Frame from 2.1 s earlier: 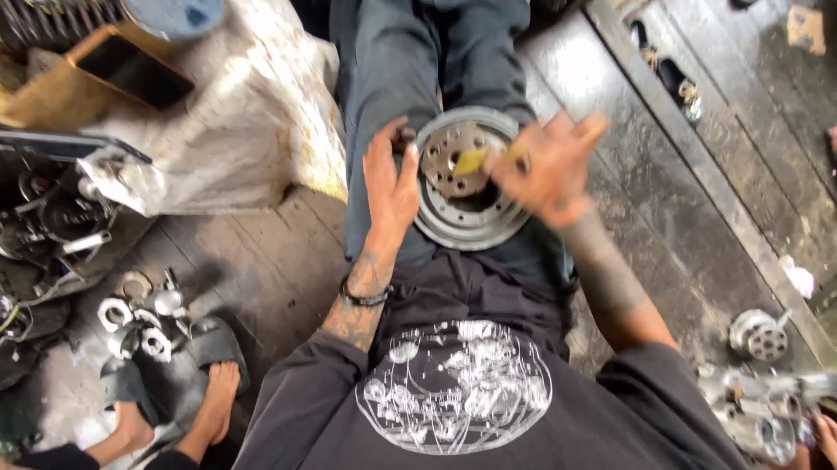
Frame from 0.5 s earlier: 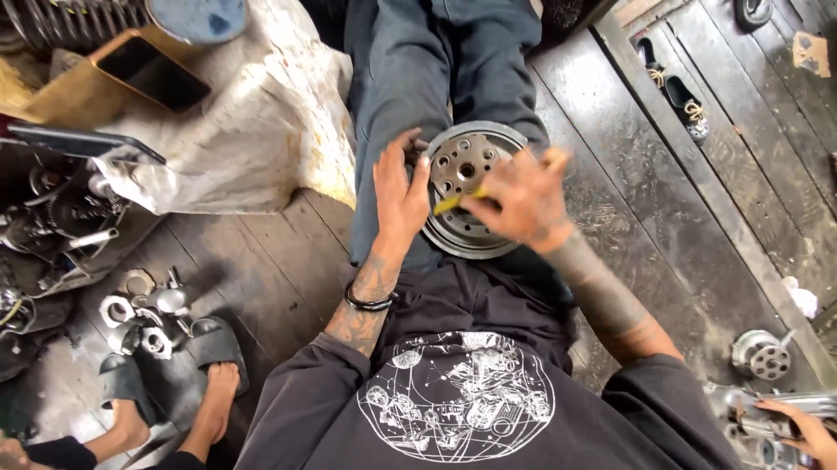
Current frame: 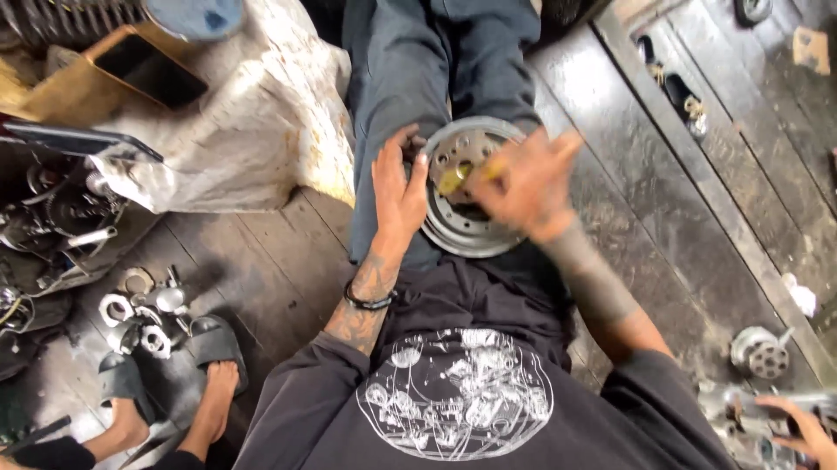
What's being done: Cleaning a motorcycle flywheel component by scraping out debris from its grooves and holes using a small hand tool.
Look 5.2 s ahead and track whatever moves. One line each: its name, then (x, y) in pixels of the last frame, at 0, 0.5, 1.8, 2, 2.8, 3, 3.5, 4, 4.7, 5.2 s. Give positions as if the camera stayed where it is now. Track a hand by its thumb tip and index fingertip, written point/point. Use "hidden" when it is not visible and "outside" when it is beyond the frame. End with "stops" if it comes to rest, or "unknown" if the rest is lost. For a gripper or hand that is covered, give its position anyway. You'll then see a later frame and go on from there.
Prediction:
yellow-handled cleaning brush: (476, 176) (487, 148) (547, 176) (550, 178) (550, 175) (554, 176) (507, 169) (561, 154) (464, 186) (462, 190)
perforated metal hub disc with shaft: (464, 166) (463, 169) (477, 172) (476, 170) (417, 158) (413, 160) (405, 149) (402, 146) (396, 146) (394, 145)
left hand: (419, 157)/(417, 130) (417, 157)/(416, 132) (487, 204)/(478, 130) (482, 198)/(488, 134) (394, 164)/(406, 110) (379, 174)/(396, 112) (380, 155)/(389, 110) (378, 155)/(388, 110) (364, 152)/(390, 115) (363, 148)/(380, 111)
right hand: (466, 174)/(490, 168) (475, 144)/(510, 144) (536, 174)/(552, 177) (539, 173)/(553, 176) (540, 171)/(554, 174) (544, 172)/(555, 175) (493, 172)/(516, 168) (566, 155)/(577, 158) (462, 192)/(474, 156) (464, 195)/(472, 155)

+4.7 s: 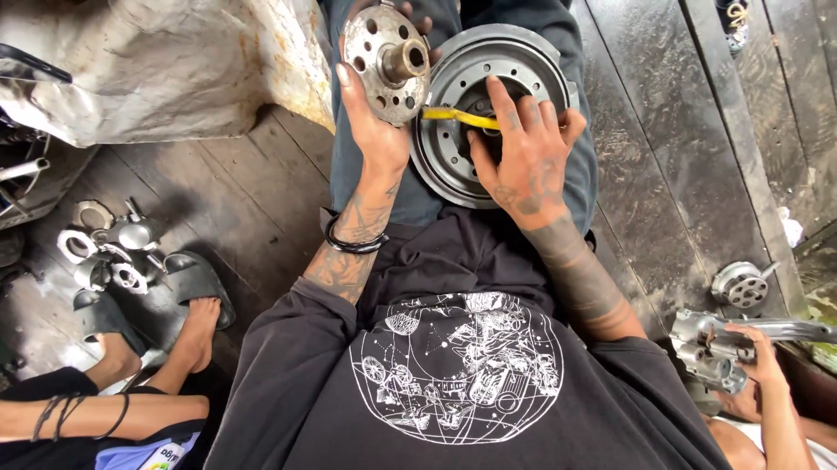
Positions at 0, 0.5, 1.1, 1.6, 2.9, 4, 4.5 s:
left hand: (344, 71)/(380, 13) (342, 66)/(365, 7) (345, 68)/(366, 8) (345, 64)/(367, 3) (346, 67)/(367, 6) stops
right hand: (471, 128)/(492, 79) (473, 131)/(489, 78) (471, 128)/(490, 82) (467, 127)/(493, 100) (467, 128)/(487, 94) (461, 127)/(490, 97) (464, 124)/(489, 85)

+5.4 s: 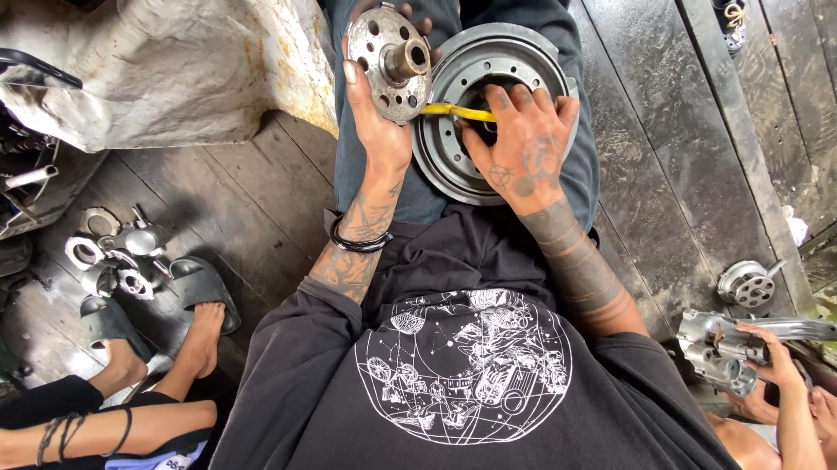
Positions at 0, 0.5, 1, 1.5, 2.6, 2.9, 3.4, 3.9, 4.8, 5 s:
left hand: (351, 70)/(372, 15) (353, 66)/(372, 10) (351, 68)/(366, 5) stops
right hand: (459, 126)/(489, 96) (463, 120)/(489, 85) (461, 123)/(488, 94) (460, 126)/(481, 90) (464, 128)/(487, 87) (462, 126)/(481, 85) (465, 126)/(475, 94) (465, 126)/(476, 90) (467, 125)/(470, 92) (469, 123)/(468, 105)

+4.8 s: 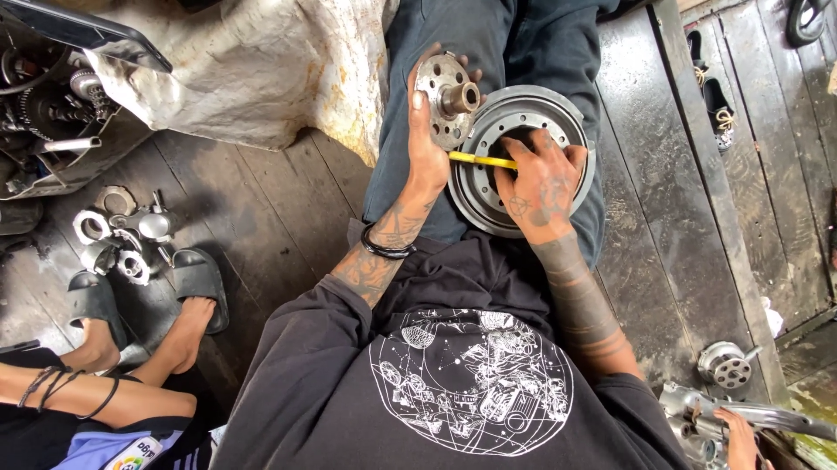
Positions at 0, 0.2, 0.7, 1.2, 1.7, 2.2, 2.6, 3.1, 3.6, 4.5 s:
yellow-handled cleaning brush: (494, 162) (497, 160) (505, 163) (556, 188) (557, 195) (575, 188) (733, 263) (822, 388) (659, 205) (532, 178)
perforated metal hub disc with shaft: (446, 101) (446, 99) (439, 101) (440, 100) (445, 97) (443, 98) (459, 99) (468, 105) (489, 144) (514, 184)
left hand: (419, 96)/(438, 52) (419, 96)/(438, 52) (411, 99)/(431, 52) (412, 97)/(432, 53) (415, 98)/(435, 52) (411, 95)/(434, 51) (430, 105)/(447, 53) (442, 110)/(454, 58) (438, 130)/(500, 80) (485, 158)/(532, 142)
right hand: (497, 165)/(504, 139) (499, 164)/(501, 149) (503, 159)/(512, 151) (549, 156)/(555, 149) (546, 159)/(550, 156) (564, 157)/(574, 152) (705, 250)/(680, 247) (823, 417)/(717, 344) (672, 226)/(632, 204) (537, 178)/(550, 173)

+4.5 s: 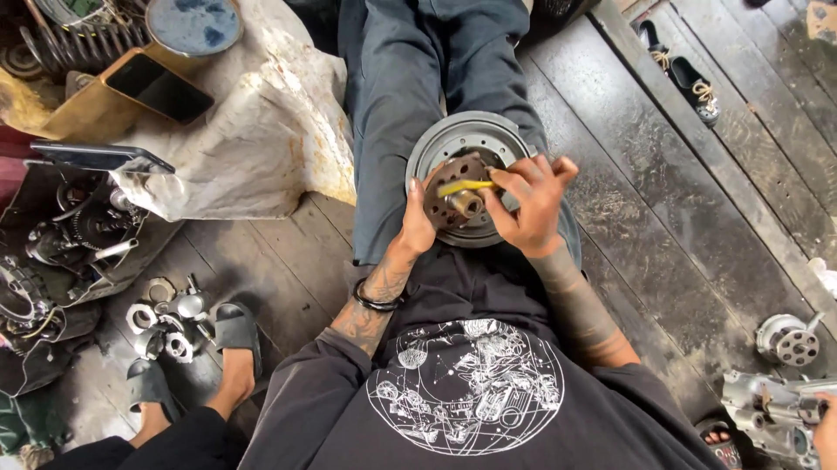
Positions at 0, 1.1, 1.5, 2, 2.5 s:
yellow-handled cleaning brush: (476, 185) (499, 166) (481, 190) (496, 176) (480, 184)
perforated metal hub disc with shaft: (458, 193) (462, 194) (458, 201) (452, 183) (430, 174)
left hand: (421, 177)/(468, 154) (440, 171)/(483, 151) (445, 176)/(478, 147) (421, 154)/(458, 138) (390, 162)/(427, 130)
right hand: (479, 184)/(490, 177) (499, 168)/(508, 163) (481, 190)/(491, 180) (493, 177)/(509, 178) (482, 187)/(494, 181)

